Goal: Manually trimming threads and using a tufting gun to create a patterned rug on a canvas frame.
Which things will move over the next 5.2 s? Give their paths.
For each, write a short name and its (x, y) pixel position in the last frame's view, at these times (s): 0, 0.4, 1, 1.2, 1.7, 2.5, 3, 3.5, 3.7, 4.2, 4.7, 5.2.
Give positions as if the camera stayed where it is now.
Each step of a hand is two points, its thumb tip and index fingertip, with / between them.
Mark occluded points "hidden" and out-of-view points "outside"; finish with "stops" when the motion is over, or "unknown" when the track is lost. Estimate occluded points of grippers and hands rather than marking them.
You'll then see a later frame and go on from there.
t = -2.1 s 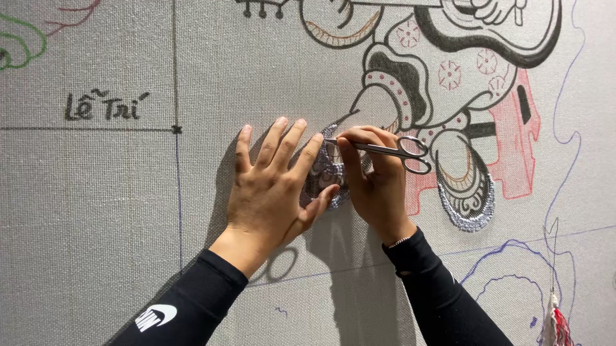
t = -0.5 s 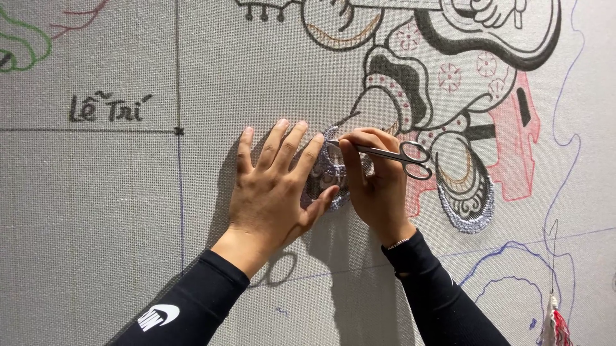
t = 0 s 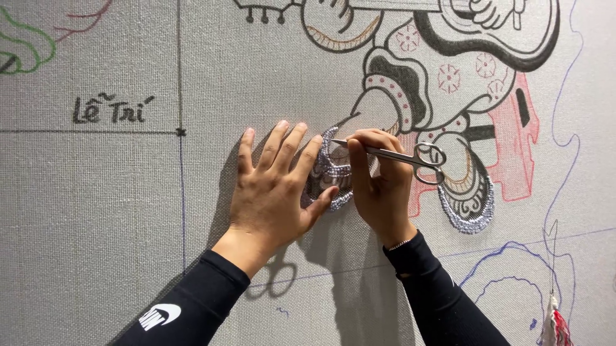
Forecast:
small metal scissors: (395, 156) (383, 154) (391, 152) (388, 150) (399, 135) (384, 133) (384, 131) (385, 134) (401, 136) (404, 138) (448, 133) (432, 147)
left hand: (337, 193)/(316, 139) (339, 193)/(317, 139) (337, 190)/(318, 136) (338, 190)/(317, 135) (342, 187)/(323, 129) (344, 182)/(326, 126) (344, 182)/(326, 123) (340, 174)/(327, 122) (342, 174)/(327, 123) (341, 178)/(325, 124) (339, 180)/(324, 125) (342, 188)/(311, 128)
right hand: (354, 145)/(353, 139) (344, 148)/(343, 141) (351, 142)/(350, 138) (348, 142)/(349, 138) (359, 127)/(358, 124) (346, 128)/(347, 123) (345, 128)/(347, 124) (345, 129)/(346, 125) (360, 128)/(359, 124) (361, 130)/(359, 126) (412, 119)/(403, 123) (392, 136)/(387, 133)

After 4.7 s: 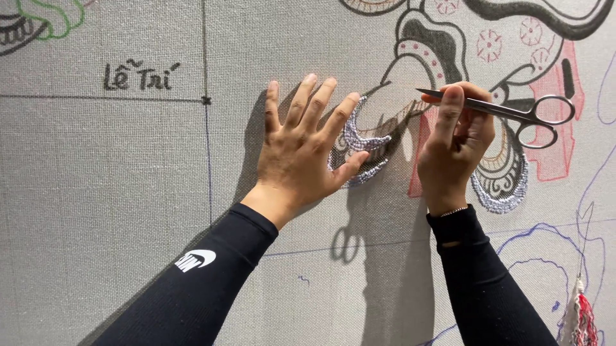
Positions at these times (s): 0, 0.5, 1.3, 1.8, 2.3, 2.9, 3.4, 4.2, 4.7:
small metal scissors: (496, 109) (474, 125) (415, 132) (419, 131) (427, 184) (383, 193) (384, 186) (388, 174) (398, 167)
left hand: (366, 157)/(355, 97) (369, 166)/(340, 100) (368, 180)/(341, 120) (365, 182)/(341, 123) (358, 163)/(369, 127) (333, 159)/(340, 156) (355, 158)/(357, 136) (356, 162)/(344, 116) (363, 139)/(363, 118)
right hand: (455, 92)/(443, 97) (429, 111)/(423, 109) (371, 128)/(367, 127) (373, 124)/(371, 122) (379, 159)/(383, 151) (405, 210)/(398, 188) (396, 230)/(394, 186) (397, 212)/(394, 175) (406, 214)/(411, 173)

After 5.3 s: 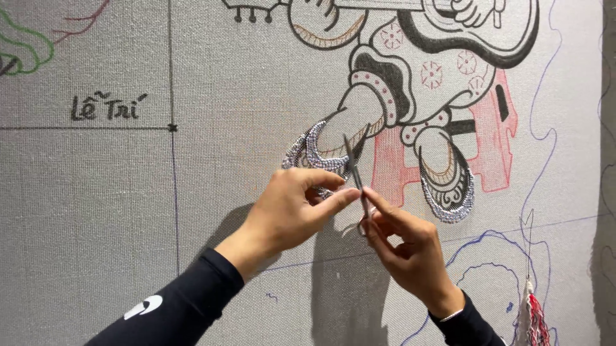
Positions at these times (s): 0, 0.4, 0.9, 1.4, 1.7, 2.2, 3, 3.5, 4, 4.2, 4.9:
small metal scissors: (359, 185) (343, 193) (369, 219) (377, 162) (367, 163) (382, 161) (370, 161) (374, 158) (386, 155) stops
left hand: (356, 193)/(343, 190) (352, 187)/(341, 215) (359, 203)/(338, 225) (313, 177)/(305, 148) (315, 175)/(306, 151) (315, 179)/(307, 154) (313, 175)/(310, 154) (315, 174)/(311, 154) (317, 181)/(315, 158) (316, 179)/(317, 156) (322, 191)/(319, 155)
right hand: (364, 230)/(367, 188) (369, 230)/(368, 204) (368, 197)/(363, 175) (341, 163)/(340, 155) (336, 165)/(335, 157) (343, 160)/(340, 155) (337, 164)/(336, 158) (338, 163)/(336, 154) (351, 158)/(350, 149) (343, 159)/(340, 152) (347, 160)/(345, 153)

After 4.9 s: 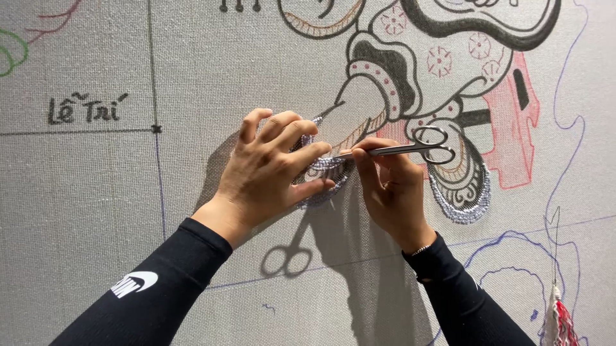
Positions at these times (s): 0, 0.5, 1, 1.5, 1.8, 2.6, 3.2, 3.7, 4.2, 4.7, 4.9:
small metal scissors: (397, 149) (405, 149) (414, 149) (411, 155) (399, 156) (426, 175) (402, 191) (435, 186) (349, 190) (336, 190) (342, 191)
left hand: (330, 189)/(326, 150) (329, 186)/(330, 162) (330, 186)/(334, 161) (332, 186)/(338, 159) (333, 184)/(337, 156) (320, 231)/(313, 139) (313, 224)/(274, 132) (309, 222)/(254, 133) (294, 213)/(260, 151) (290, 209)/(264, 156) (286, 208)/(261, 157)
right hand: (358, 155)/(355, 148) (365, 153)/(364, 143) (371, 152)/(372, 143) (369, 157)/(370, 149) (362, 159)/(360, 154) (381, 169)/(380, 160) (359, 186)/(357, 179) (396, 183)/(386, 179) (308, 184)/(303, 180) (298, 188)/(292, 183) (301, 188)/(293, 183)

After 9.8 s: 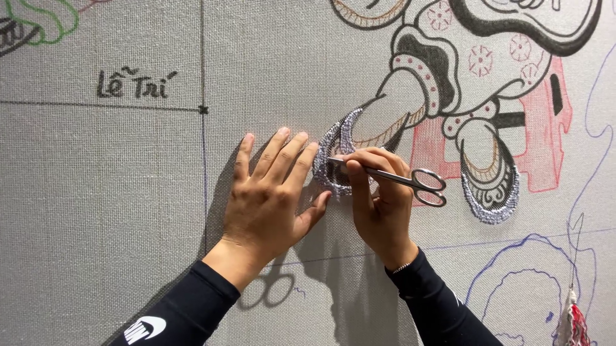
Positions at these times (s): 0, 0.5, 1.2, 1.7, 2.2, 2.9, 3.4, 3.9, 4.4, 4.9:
small metal scissors: (390, 177) (388, 175) (385, 167) (385, 166) (381, 164) (385, 168) (381, 168) (381, 167) (381, 165) (489, 196)
left hand: (329, 195)/(311, 146) (329, 195)/(312, 146) (331, 193)/(314, 147) (331, 193)/(313, 147) (331, 192)/(316, 148) (332, 193)/(313, 145) (333, 192)/(314, 146) (331, 192)/(312, 145) (333, 191)/(313, 138) (350, 223)/(318, 143)
right hand: (350, 164)/(346, 157) (347, 164)/(344, 156) (344, 159)/(338, 156) (346, 156)/(343, 153) (343, 157)/(339, 153) (346, 158)/(341, 153) (342, 158)/(338, 153) (342, 157)/(338, 151) (341, 157)/(337, 151) (456, 177)/(438, 169)

